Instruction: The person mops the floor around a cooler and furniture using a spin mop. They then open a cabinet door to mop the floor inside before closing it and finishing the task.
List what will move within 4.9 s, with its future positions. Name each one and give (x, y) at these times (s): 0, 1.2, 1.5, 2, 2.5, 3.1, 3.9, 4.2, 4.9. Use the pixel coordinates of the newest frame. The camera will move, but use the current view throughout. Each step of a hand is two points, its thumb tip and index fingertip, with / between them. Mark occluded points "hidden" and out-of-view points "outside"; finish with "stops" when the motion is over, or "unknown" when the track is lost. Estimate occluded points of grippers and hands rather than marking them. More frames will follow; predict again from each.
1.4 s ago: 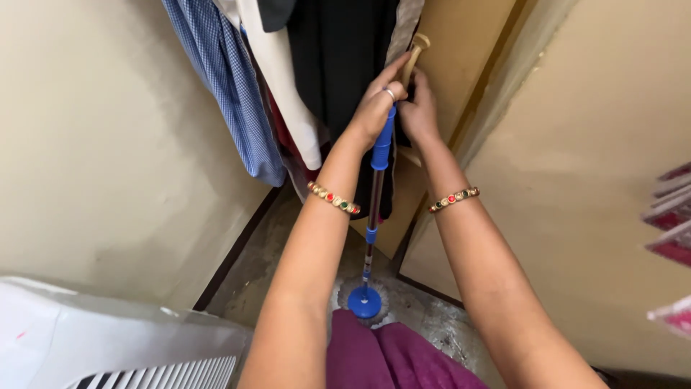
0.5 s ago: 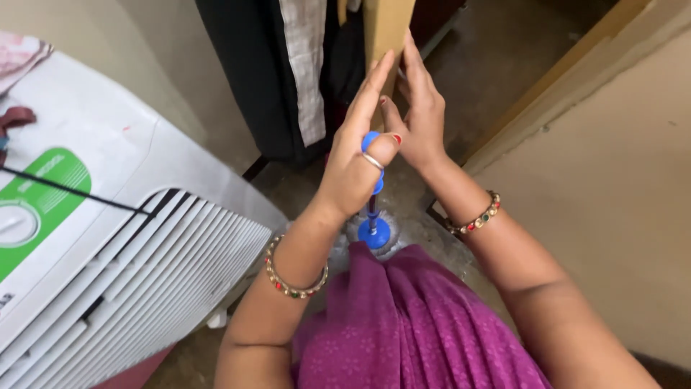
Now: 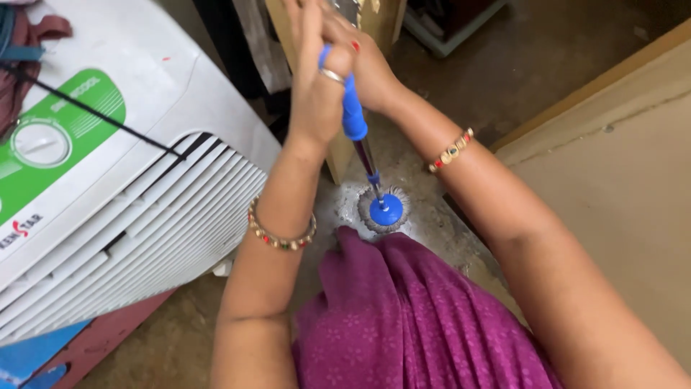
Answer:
blue spin mop: (367, 160) (416, 90) (445, 59) (458, 49) (451, 1) outside (430, 5) (452, 54) (510, 101)
tan wooden door: (337, 97) (259, 29) stops
left hand: (350, 50)/outside (456, 74)/(451, 82) (492, 67)/(490, 62) (502, 64)/(499, 58) outside outside outside outside/(495, 5) outside
right hand: (315, 57)/(309, 13) (394, 110)/(395, 109) (417, 74)/(421, 70) (440, 63)/(436, 64) (428, 37)/(425, 37) (392, 21)/(390, 12) (412, 59)/(417, 42) (427, 92)/(424, 89) (468, 149)/(460, 158)

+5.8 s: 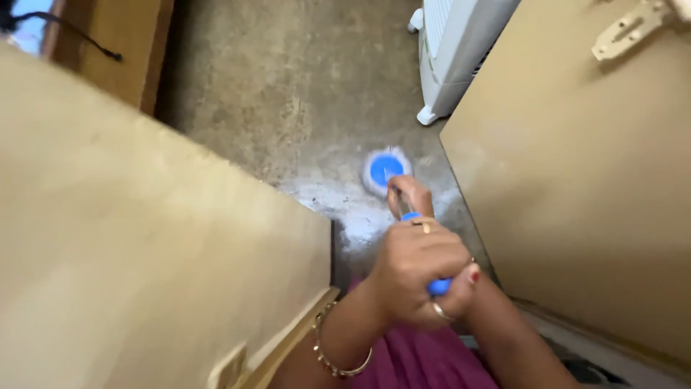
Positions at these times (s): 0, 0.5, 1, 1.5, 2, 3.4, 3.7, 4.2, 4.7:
blue spin mop: (403, 205) (405, 141) (363, 174) (372, 191) (360, 128) (361, 292) (347, 381) outside outside
left hand: (472, 265)/(453, 269) (454, 179)/(446, 184) (477, 177)/(466, 187) (498, 220)/(473, 226) (420, 161)/(410, 158) outside outside outside outside
right hand: (390, 190)/(392, 185) (384, 137)/(388, 124) (350, 179)/(343, 180) (366, 202)/(361, 200) (349, 126)/(343, 127) (362, 253)/(360, 253) (356, 299)/(356, 300) (339, 306)/(344, 312) outside

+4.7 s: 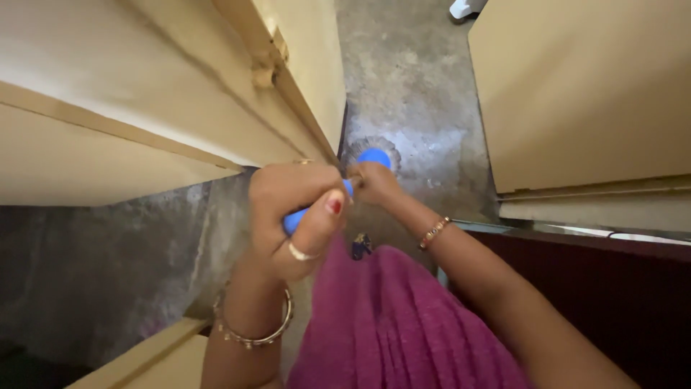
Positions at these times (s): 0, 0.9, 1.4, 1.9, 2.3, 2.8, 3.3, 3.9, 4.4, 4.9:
blue spin mop: (349, 186) (397, 171) (383, 237) (407, 166) (429, 126) (403, 196) (330, 294) (177, 372) (188, 362) (286, 334)
left hand: (338, 196)/(334, 211) (420, 247)/(416, 250) (427, 367)/(396, 353) (441, 251)/(432, 246) (429, 187)/(432, 176) (371, 264)/(377, 257) outside outside outside outside
right hand: (351, 191)/(353, 182) (394, 156)/(394, 155) (378, 218)/(380, 212) (403, 152)/(398, 148) (432, 116)/(426, 113) (414, 182)/(412, 177) (354, 259)/(356, 249) (223, 304)/(218, 302) (229, 304)/(226, 299) (318, 293)/(316, 286)

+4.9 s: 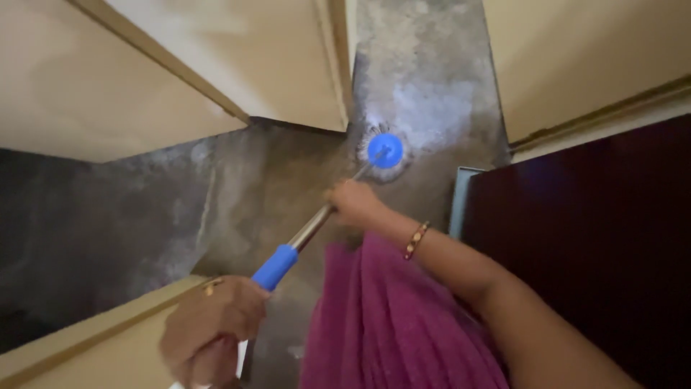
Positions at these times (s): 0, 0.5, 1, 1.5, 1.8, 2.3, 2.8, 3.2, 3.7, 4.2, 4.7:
blue spin mop: (313, 225) (426, 149) (415, 175) (295, 284) outside outside (249, 355) (347, 316) (414, 263) (376, 324) outside
left hand: (241, 337)/(246, 329) (416, 206)/(421, 191) (386, 220)/(388, 219) outside/(226, 382) outside outside outside outside (364, 363)/(387, 341) outside outside
right hand: (337, 213)/(335, 206) (435, 137)/(427, 132) (427, 165)/(426, 156) (327, 239)/(325, 236) (237, 328)/(229, 325) (212, 342)/(206, 341) (277, 294)/(273, 292) (367, 268)/(365, 264) (426, 219)/(427, 223) (383, 272)/(386, 265) (360, 328)/(357, 325)

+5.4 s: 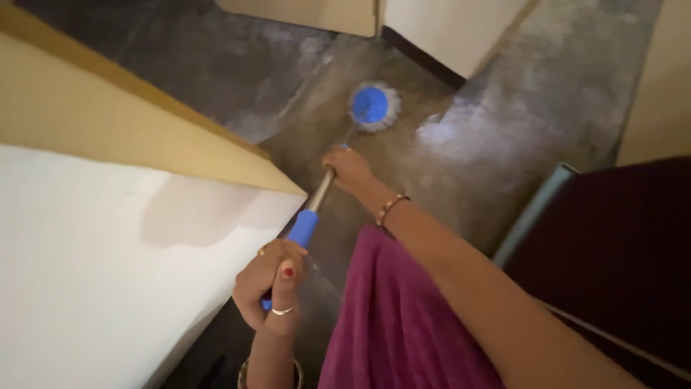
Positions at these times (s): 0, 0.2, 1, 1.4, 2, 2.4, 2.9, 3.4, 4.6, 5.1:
blue spin mop: (322, 192) (288, 207) (432, 294) (497, 292) (319, 370) (301, 308) (377, 300) (384, 243) (271, 191) (301, 216)
left hand: (292, 261)/(302, 281) (254, 281)/(275, 300) outside (518, 372)/(501, 376) outside outside outside/(329, 378) (317, 325)/(327, 318) (263, 255)/(276, 266) (272, 302)/(279, 304)
right hand: (337, 172)/(331, 168) (300, 184)/(292, 179) (423, 255)/(419, 252) (482, 263)/(485, 259) (338, 306)/(340, 302) (310, 258)/(312, 255) (400, 267)/(396, 260) (401, 220)/(399, 217) (286, 185)/(279, 177) (320, 201)/(315, 193)

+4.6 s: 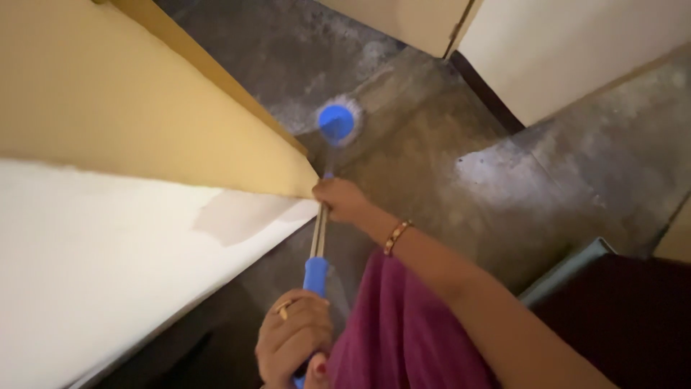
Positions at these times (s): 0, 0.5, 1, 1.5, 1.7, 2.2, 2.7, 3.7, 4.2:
blue spin mop: (321, 229) (344, 262) (427, 202) (545, 233) (578, 243) (512, 295) (375, 368) outside outside
left hand: (327, 349)/(328, 345) (318, 388)/(319, 381) (396, 266)/(401, 248) (517, 260)/(527, 250) (578, 278)/(579, 277) (502, 351)/(485, 345) outside outside outside
right hand: (326, 209)/(322, 200) (356, 235)/(353, 226) (428, 191)/(430, 187) (537, 228)/(538, 223) (562, 239)/(562, 233) (498, 274)/(503, 270) (390, 323)/(393, 317) outside outside

